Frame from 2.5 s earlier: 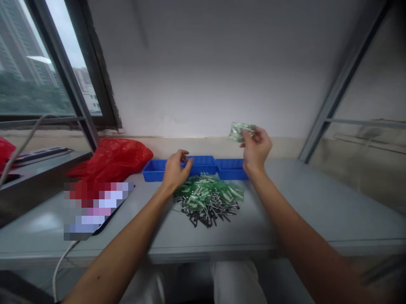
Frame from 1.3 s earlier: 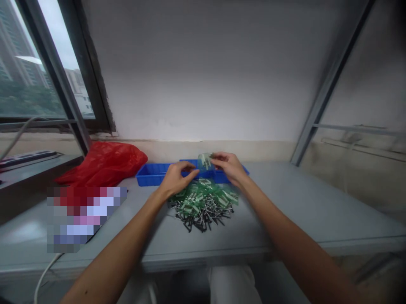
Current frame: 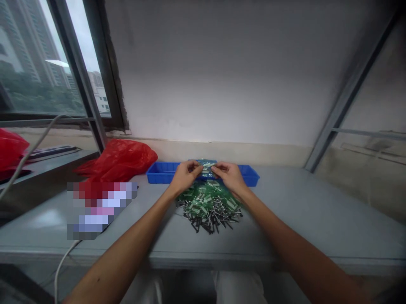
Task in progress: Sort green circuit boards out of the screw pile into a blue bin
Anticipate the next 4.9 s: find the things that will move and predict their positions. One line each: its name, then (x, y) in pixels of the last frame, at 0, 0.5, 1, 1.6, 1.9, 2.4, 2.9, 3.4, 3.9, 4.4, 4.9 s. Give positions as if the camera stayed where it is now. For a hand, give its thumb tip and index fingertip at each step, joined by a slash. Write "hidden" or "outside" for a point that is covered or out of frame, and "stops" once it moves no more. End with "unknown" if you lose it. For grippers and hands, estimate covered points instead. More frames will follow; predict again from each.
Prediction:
green circuit board: (207, 167) (207, 167) (217, 155) hidden hidden hidden hidden hidden hidden hidden hidden
left hand: (204, 167)/(201, 173) (201, 168)/(203, 167) (195, 162)/(195, 160) (190, 167)/(193, 165) (194, 171)/(198, 170) (209, 176)/(206, 173) (203, 166)/(199, 168) (203, 165)/(199, 169) (202, 164)/(199, 169) (201, 167)/(201, 166) (201, 166)/(200, 165)
right hand: (211, 168)/(213, 171) (213, 170)/(211, 168) (221, 156)/(223, 153) (219, 177)/(208, 173) (218, 186)/(204, 179) (209, 168)/(216, 165) (208, 169)/(210, 171) (210, 165)/(212, 166) (209, 166)/(211, 170) stops

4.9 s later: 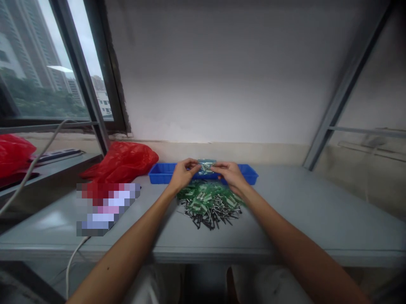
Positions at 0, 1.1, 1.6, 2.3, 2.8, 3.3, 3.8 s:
green circuit board: hidden hidden (201, 184) (204, 166) (209, 161) (207, 161) (207, 163)
left hand: (201, 166)/(200, 165) (188, 170)/(191, 169) (193, 189)/(198, 183) (202, 167)/(200, 168) (205, 160)/(204, 159) (205, 166)/(202, 162) (203, 167)/(201, 164)
right hand: (210, 168)/(211, 167) (221, 162)/(219, 162) (208, 175)/(204, 176) (208, 168)/(208, 167) (214, 163)/(214, 161) (212, 165)/(212, 162) (213, 165)/(213, 165)

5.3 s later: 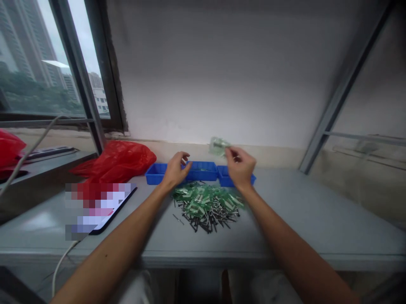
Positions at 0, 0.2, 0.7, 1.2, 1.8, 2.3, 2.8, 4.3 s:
green circuit board: (219, 147) (228, 133) (206, 166) hidden hidden hidden hidden hidden
green circuit board: hidden hidden hidden hidden hidden (185, 182) (204, 163) (203, 164)
left hand: (191, 163)/(191, 158) (186, 163)/(188, 163) (187, 166)/(189, 164) (186, 167)/(189, 166) (185, 166)/(188, 165) (184, 163)/(186, 162) (201, 165)/(199, 165) (201, 164)/(199, 167)
right hand: (228, 150)/(226, 149) (234, 139)/(231, 142) (215, 163)/(213, 163) (193, 167)/(196, 171) (193, 166)/(192, 169) (187, 181)/(182, 182) (205, 161)/(204, 165) (206, 164)/(208, 165)

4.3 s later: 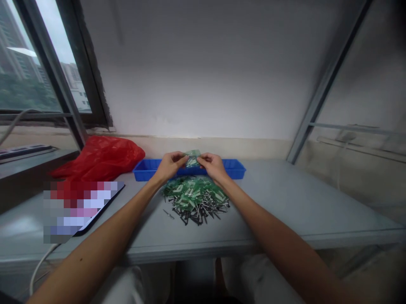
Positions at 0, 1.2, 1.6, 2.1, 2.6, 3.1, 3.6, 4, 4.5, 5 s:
green circuit board: (193, 158) (193, 157) (189, 154) (190, 158) (191, 161) (235, 119) (190, 164) (190, 164) hidden hidden
green circuit board: hidden hidden hidden hidden hidden hidden hidden (195, 183) (197, 170) (197, 161)
left hand: (190, 158)/(188, 161) (190, 160)/(189, 163) (185, 157)/(183, 160) (187, 159)/(186, 160) (187, 161)/(188, 160) (180, 162)/(184, 161) (177, 166)/(182, 164) (185, 170)/(186, 172) (193, 167)/(196, 167) (195, 163)/(192, 168)
right hand: (195, 158)/(198, 159) (198, 156)/(199, 158) (193, 158)/(194, 158) (194, 161)/(195, 161) (197, 162)/(196, 161) (233, 128)/(235, 125) (199, 168)/(195, 169) (189, 191)/(186, 181) (195, 177)/(192, 168) (201, 159)/(202, 153)

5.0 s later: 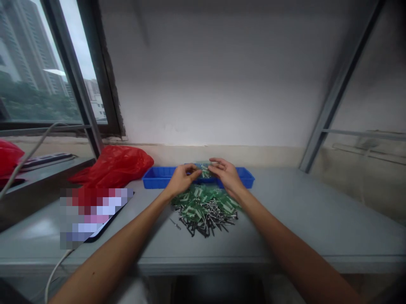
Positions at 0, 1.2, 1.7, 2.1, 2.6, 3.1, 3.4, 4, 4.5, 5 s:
green circuit board: hidden hidden hidden hidden hidden hidden (198, 190) (203, 172) (204, 166) (201, 166)
left hand: (202, 171)/(199, 176) (196, 168)/(194, 169) (181, 166)/(183, 166) (185, 172)/(187, 169) (182, 171)/(186, 169) (182, 173)/(187, 171) (183, 175)/(189, 173) (194, 171)/(196, 168) (201, 172)/(200, 171) (194, 165)/(194, 166)
right hand: (208, 167)/(209, 161) (211, 166)/(213, 168) (214, 158)/(212, 158) (218, 172)/(213, 172) (193, 170)/(200, 176) (198, 171)/(201, 176) (195, 194)/(199, 191) (205, 168)/(210, 165) (207, 163)/(211, 163) (206, 167)/(207, 168)

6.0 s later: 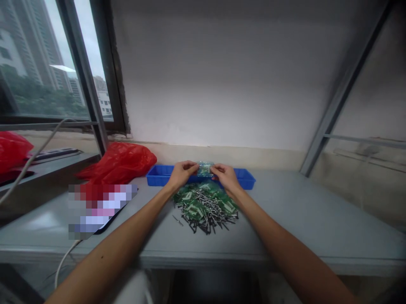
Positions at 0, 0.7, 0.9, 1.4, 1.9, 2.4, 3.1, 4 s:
green circuit board: (204, 170) (204, 167) (205, 170) (218, 131) (199, 170) hidden hidden hidden
green circuit board: hidden hidden hidden hidden (204, 188) (202, 184) (206, 170) (205, 168)
left hand: (200, 166)/(199, 167) (200, 166)/(199, 166) (201, 169)/(200, 170) (184, 160)/(184, 158) (190, 171)/(194, 169) (192, 172)/(197, 170) (205, 174)/(201, 168) (201, 165)/(201, 166)
right hand: (209, 168)/(209, 169) (208, 169)/(209, 169) (207, 171)/(208, 167) (220, 140)/(219, 135) (210, 180)/(207, 178) (208, 188)/(200, 176) (211, 167)/(215, 164) (208, 170)/(208, 168)

